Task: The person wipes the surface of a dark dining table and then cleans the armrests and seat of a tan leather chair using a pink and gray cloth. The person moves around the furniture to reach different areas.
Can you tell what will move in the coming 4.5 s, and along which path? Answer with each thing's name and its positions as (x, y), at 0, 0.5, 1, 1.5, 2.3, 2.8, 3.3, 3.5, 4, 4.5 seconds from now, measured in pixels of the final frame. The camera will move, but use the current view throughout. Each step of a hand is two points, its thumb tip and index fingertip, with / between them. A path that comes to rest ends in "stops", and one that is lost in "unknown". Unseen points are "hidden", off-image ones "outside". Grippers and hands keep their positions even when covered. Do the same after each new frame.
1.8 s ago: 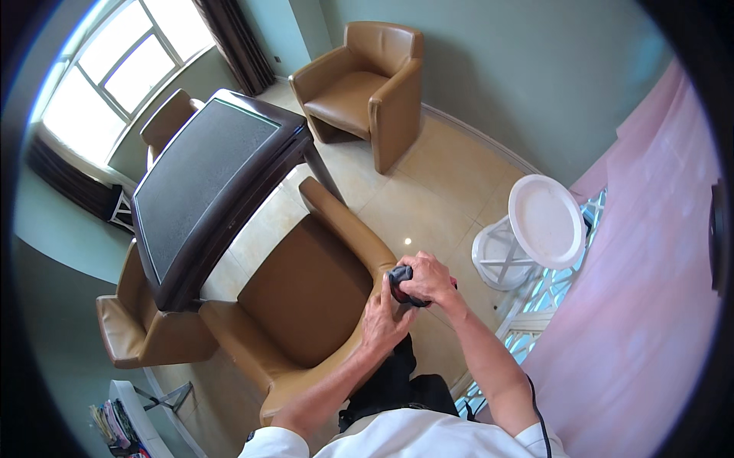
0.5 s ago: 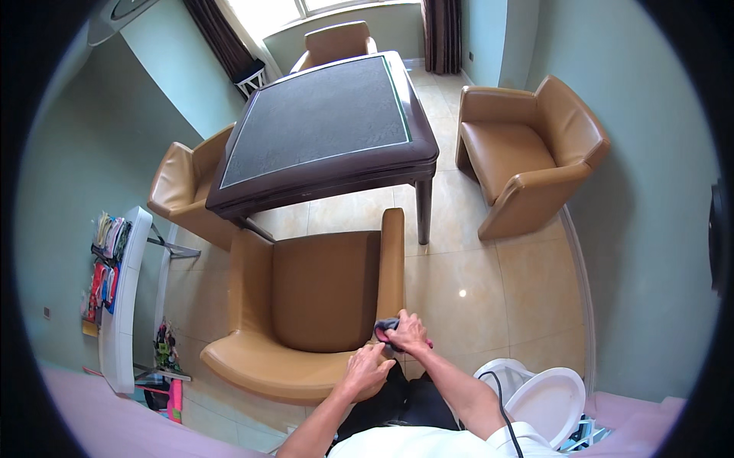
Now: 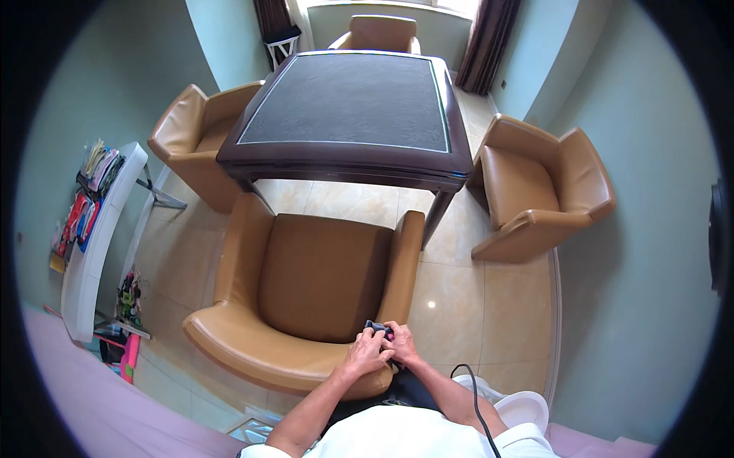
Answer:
pink and gray cloth: (382, 334) (394, 304) (392, 294) (392, 289) (394, 249) (385, 319) (395, 267) (379, 328) (373, 342) (375, 347)
left hand: (392, 352)/(382, 336) (379, 323)/(375, 306) (388, 310)/(379, 289) (394, 298)/(377, 285) (418, 253)/(402, 250) (402, 301)/(385, 309) (401, 297)/(382, 304) (397, 306)/(376, 314) (395, 328)/(376, 335) (399, 333)/(380, 337)
right hand: (378, 339)/(384, 325) (378, 315)/(375, 297) (392, 302)/(382, 279) (398, 291)/(378, 279) (394, 241)/(384, 242) (388, 308)/(379, 309) (396, 264)/(388, 263) (382, 323)/(372, 319) (380, 340)/(368, 338) (382, 343)/(367, 341)

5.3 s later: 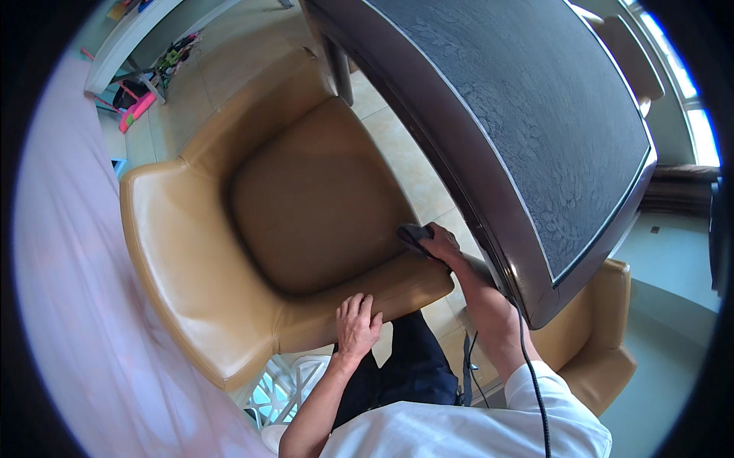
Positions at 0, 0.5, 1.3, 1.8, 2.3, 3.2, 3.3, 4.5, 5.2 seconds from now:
pink and gray cloth: (417, 238) (439, 251) (386, 307) (412, 290) (333, 312) (343, 317) (332, 320) (198, 329) (221, 348)
left hand: (378, 316)/(369, 298) (373, 311)/(364, 294) (361, 320)/(359, 296) (351, 330)/(349, 298) (345, 324)/(343, 297) (319, 340)/(314, 318) (316, 344)/(311, 324) (210, 345)/(209, 333) (233, 354)/(206, 347)
right hand: (420, 240)/(424, 232) (437, 251)/(444, 247) (387, 304)/(394, 304) (416, 283)/(412, 282) (330, 306)/(324, 304) (336, 315)/(341, 313) (325, 322)/(334, 317) (213, 338)/(186, 320) (242, 362)/(219, 338)

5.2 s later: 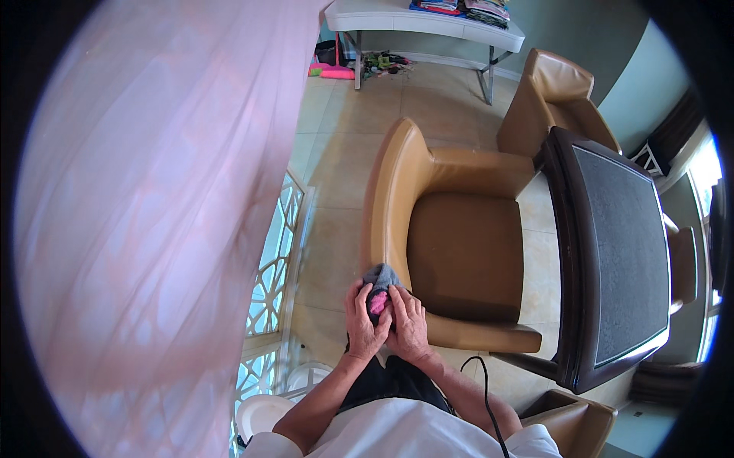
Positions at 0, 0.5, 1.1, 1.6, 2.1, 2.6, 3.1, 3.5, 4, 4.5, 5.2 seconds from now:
pink and gray cloth: (381, 293) (389, 211) (382, 244) (383, 251) (407, 166) (408, 164) (418, 150) (420, 175) (417, 173) (421, 133) (403, 70)
left hand: (389, 305)/(368, 282) (385, 217)/(376, 201) (373, 252)/(372, 242) (380, 268)/(370, 243) (403, 174)/(400, 156) (407, 168)/(405, 157) (418, 143)/(420, 153) (422, 160)/(420, 177) (424, 171)/(420, 190) (425, 131)/(419, 143) (400, 62)/(400, 76)
right hand: (384, 317)/(393, 284) (383, 236)/(389, 202) (373, 271)/(379, 230) (373, 273)/(382, 238) (394, 184)/(408, 152) (396, 179)/(413, 150) (404, 147)/(425, 145) (416, 162)/(423, 168) (417, 177)/(426, 181) (420, 124)/(424, 129) (399, 63)/(401, 66)

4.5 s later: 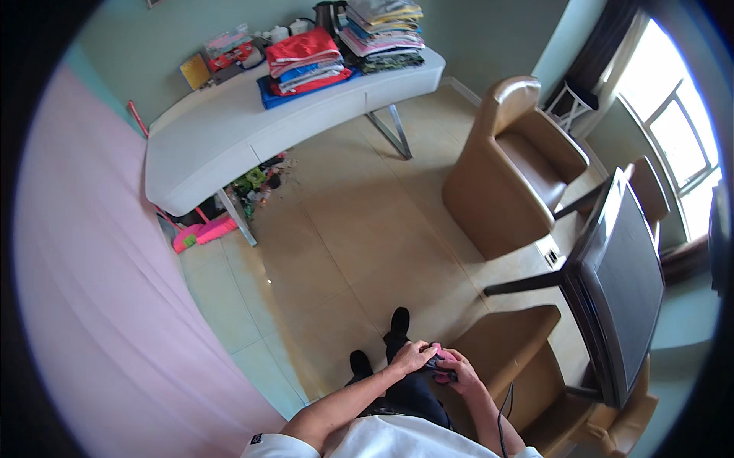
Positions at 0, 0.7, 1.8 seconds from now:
pink and gray cloth: (439, 363) (342, 270) (220, 122)
left hand: (434, 347)/(423, 347) (327, 257)/(335, 269) (206, 181)/(205, 182)
right hand: (438, 362)/(436, 351) (337, 275)/(331, 260) (236, 133)/(236, 128)

